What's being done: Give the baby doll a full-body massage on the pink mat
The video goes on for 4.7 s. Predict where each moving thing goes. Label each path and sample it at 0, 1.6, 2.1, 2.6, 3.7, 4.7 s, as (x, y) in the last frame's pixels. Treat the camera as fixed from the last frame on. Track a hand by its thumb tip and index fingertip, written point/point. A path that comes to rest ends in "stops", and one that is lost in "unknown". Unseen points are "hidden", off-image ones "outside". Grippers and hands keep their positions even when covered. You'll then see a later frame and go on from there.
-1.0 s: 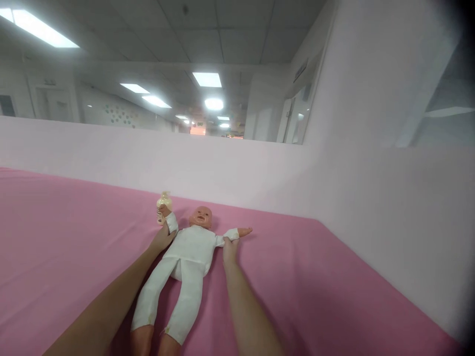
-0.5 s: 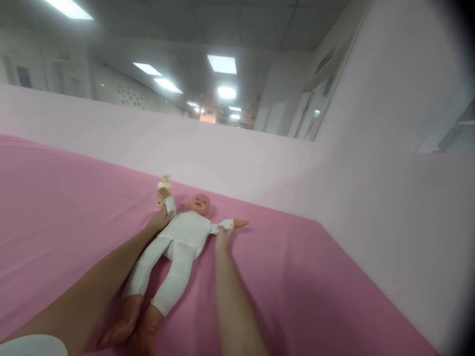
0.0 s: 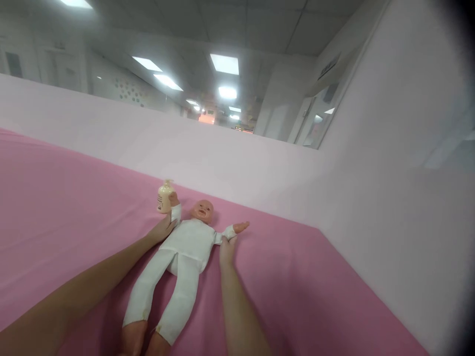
left hand: (177, 219)/(178, 211) (175, 221)/(184, 216) (175, 216)/(180, 209) (173, 213)/(173, 203) (172, 213)/(169, 201) (177, 217)/(179, 209)

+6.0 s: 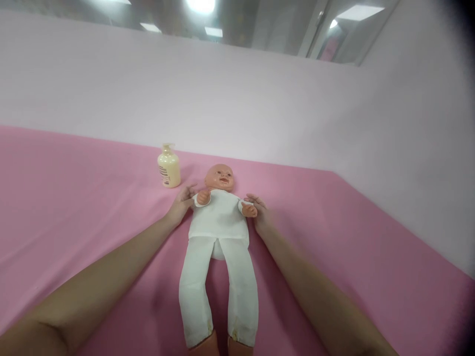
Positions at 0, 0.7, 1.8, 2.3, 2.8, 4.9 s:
left hand: (198, 200)/(197, 184) (194, 194)/(197, 186) (196, 199)/(195, 193) (195, 197)/(197, 191) (192, 196)/(195, 183) (194, 195)/(190, 183)

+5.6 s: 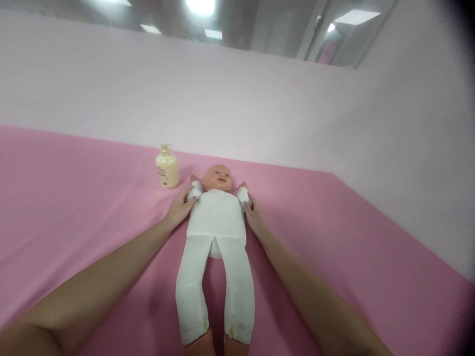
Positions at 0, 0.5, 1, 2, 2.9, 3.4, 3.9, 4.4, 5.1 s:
left hand: (196, 197)/(195, 186) (198, 197)/(187, 179) (198, 203)/(196, 199) (192, 191)/(192, 192) (196, 197)/(196, 189) (198, 203)/(196, 183) (193, 198)/(189, 183) (192, 195)/(191, 185) (194, 196)/(195, 187)

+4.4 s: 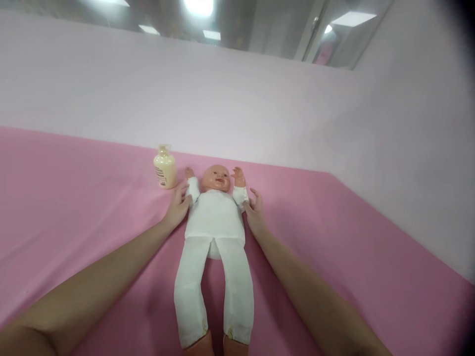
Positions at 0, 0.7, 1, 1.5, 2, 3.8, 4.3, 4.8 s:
left hand: (191, 195)/(189, 185) (193, 196)/(194, 187) (192, 198)/(188, 185) (197, 204)/(198, 201) (194, 203)/(197, 192) (183, 199)/(183, 192) (184, 195)/(184, 192) (179, 183)/(186, 186)
right hand: (244, 201)/(249, 189) (244, 202)/(240, 195) (244, 203)/(244, 192) (244, 205)/(244, 202) (243, 206)/(243, 198) (260, 205)/(264, 197) (259, 199)/(259, 199) (248, 232)/(244, 232)

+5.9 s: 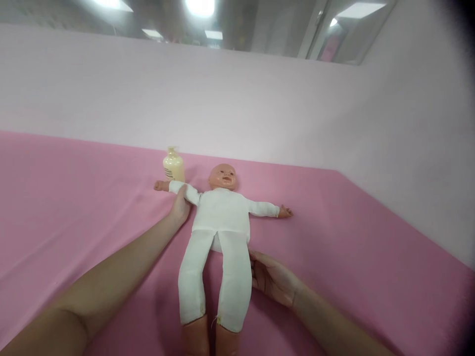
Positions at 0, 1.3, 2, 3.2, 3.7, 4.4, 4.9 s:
left hand: (185, 183)/(191, 187) (193, 186)/(193, 188) (209, 197)/(207, 193) (214, 205)/(217, 194) (205, 192)/(207, 187) (200, 190)/(202, 186) (201, 190)/(203, 186)
right hand: (246, 250)/(238, 255) (250, 274)/(226, 282) (245, 242)/(228, 253) (256, 248)/(241, 260) (277, 291)/(249, 303) (252, 279)/(244, 305) (240, 265)/(233, 290)

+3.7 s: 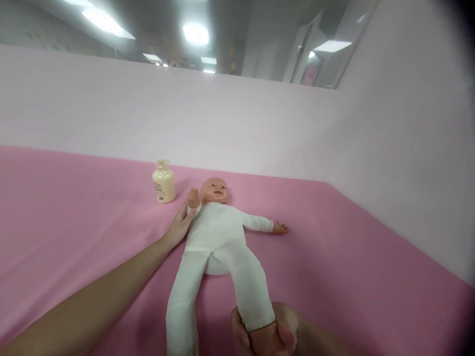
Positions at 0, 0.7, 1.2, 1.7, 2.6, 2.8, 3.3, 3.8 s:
right hand: (279, 326)/(247, 343) (249, 311)/(241, 346) (236, 292)/(228, 325) (242, 301)/(238, 339) (254, 271)/(239, 308) (268, 265)/(241, 311) (250, 280)/(240, 307) (275, 295)/(237, 315)

